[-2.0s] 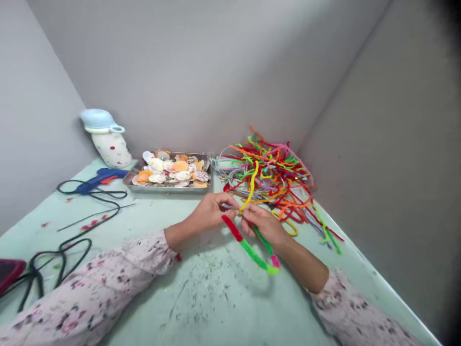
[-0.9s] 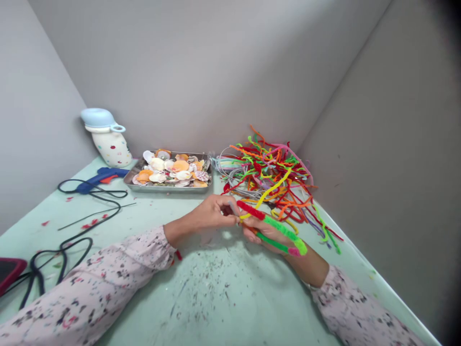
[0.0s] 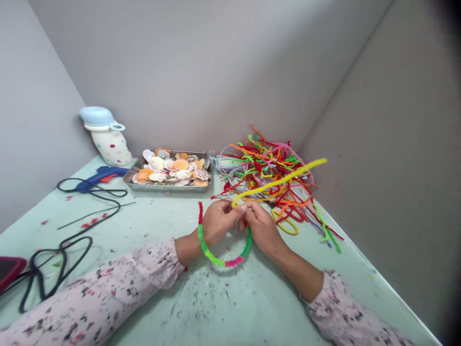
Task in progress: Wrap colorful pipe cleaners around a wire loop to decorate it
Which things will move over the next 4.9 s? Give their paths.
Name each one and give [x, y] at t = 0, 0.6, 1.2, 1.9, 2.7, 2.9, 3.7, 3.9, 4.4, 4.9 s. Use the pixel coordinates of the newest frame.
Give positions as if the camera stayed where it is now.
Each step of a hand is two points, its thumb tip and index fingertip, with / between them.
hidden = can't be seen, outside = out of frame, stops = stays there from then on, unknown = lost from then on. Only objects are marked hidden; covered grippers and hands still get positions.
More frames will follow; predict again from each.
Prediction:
wire loop wrapped in red, green and pink: [223, 264] [222, 266] [245, 258] [240, 260] [255, 256] [258, 253] [225, 255] [209, 249] [243, 216] [251, 181]
yellow pipe cleaner: [277, 183] [226, 237] [242, 237] [225, 243] [252, 229] [257, 225] [207, 221] [194, 226] [230, 175] [237, 185]
left hand: [246, 207]/[240, 220] [238, 209]/[236, 220] [238, 209]/[236, 218] [237, 209]/[237, 210] [240, 214]/[237, 214] [241, 213]/[237, 214] [239, 203]/[236, 209] [236, 199]/[236, 205] [230, 192]/[229, 197] [235, 203]/[234, 201]
right hand: [244, 206]/[240, 215] [243, 209]/[240, 217] [243, 209]/[241, 218] [243, 209]/[241, 217] [242, 210]/[242, 218] [243, 211]/[241, 217] [246, 208]/[240, 215] [243, 211]/[240, 217] [275, 189]/[271, 191] [251, 210]/[246, 208]

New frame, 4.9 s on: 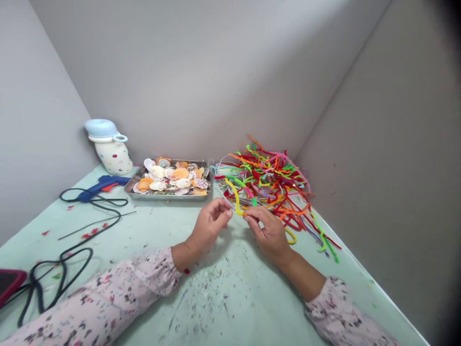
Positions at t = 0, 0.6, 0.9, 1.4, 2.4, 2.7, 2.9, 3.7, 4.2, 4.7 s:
wire loop wrapped in red, green and pink: [249, 190] [239, 190] [239, 192] [236, 194] [235, 194] [235, 194] [236, 198] [235, 197] [238, 196] [239, 197]
yellow pipe cleaner: [236, 194] [228, 200] [227, 202] [230, 208] [229, 208] [228, 208] [230, 206] [231, 206] [230, 196] [219, 204]
left hand: [233, 212]/[232, 210] [234, 210]/[230, 219] [235, 212]/[232, 221] [237, 218]/[236, 220] [241, 221]/[241, 222] [241, 221]/[241, 223] [243, 222]/[244, 220] [240, 220]/[243, 207] [237, 218]/[237, 194] [241, 223]/[243, 218]
right hand: [248, 219]/[243, 217] [247, 220]/[242, 216] [247, 220]/[242, 214] [250, 221]/[243, 217] [247, 221]/[243, 221] [247, 220]/[244, 222] [249, 218]/[245, 219] [252, 216]/[248, 217] [256, 213]/[254, 216] [250, 219]/[246, 222]

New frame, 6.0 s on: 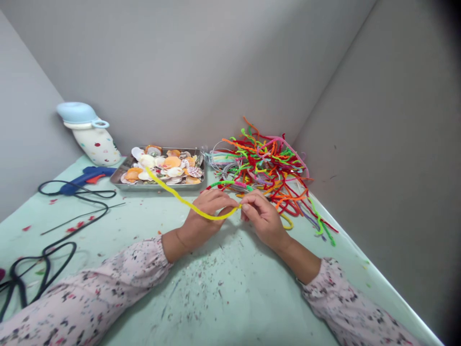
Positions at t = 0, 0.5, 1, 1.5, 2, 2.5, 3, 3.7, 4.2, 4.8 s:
yellow pipe cleaner: [189, 204] [192, 206] [187, 229] [190, 240] [192, 244] [188, 251] [195, 249] [186, 254] [235, 211] [236, 210]
left hand: [233, 208]/[238, 207] [236, 207]/[231, 212] [236, 212]/[229, 216] [235, 210]/[231, 216] stops

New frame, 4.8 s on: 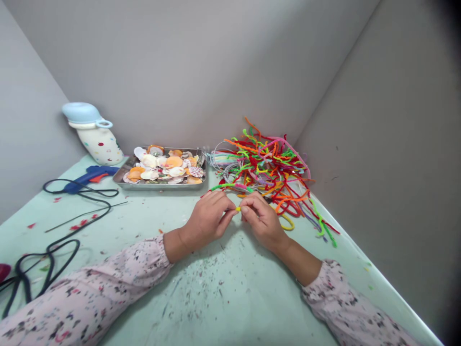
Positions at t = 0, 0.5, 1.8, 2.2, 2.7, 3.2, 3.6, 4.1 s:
wire loop wrapped in red, green and pink: [233, 185] [234, 187] [248, 177] [248, 176] [245, 177] [243, 178] [241, 181] [238, 184]
yellow pipe cleaner: [238, 210] [239, 209] [193, 216] [220, 195] [228, 184] [227, 184] [228, 185] [227, 188]
left hand: [235, 212]/[234, 214] [237, 213]/[236, 212] [243, 208]/[242, 214] [241, 206]/[238, 215] [237, 203]/[234, 213] stops
right hand: [244, 208]/[243, 214] [246, 207]/[243, 213] [252, 206]/[249, 204] [250, 207]/[247, 205] [247, 208]/[244, 206] stops

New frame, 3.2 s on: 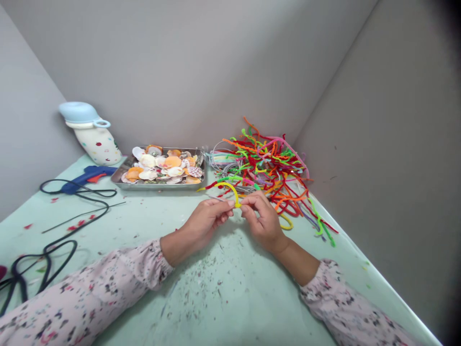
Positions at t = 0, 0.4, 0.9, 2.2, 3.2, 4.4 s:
wire loop wrapped in red, green and pink: [241, 178] [240, 181] [237, 184] [230, 185] stops

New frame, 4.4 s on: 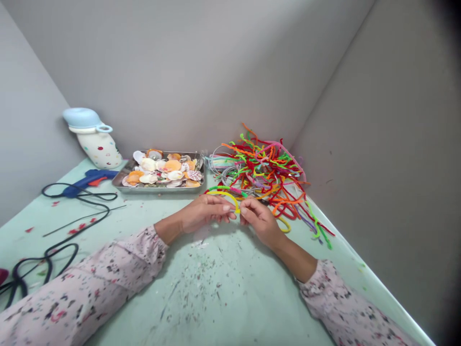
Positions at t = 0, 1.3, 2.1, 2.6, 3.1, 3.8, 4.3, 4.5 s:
wire loop wrapped in red, green and pink: [229, 188] [233, 180] [232, 178] [232, 179] [231, 179] [232, 181] stops

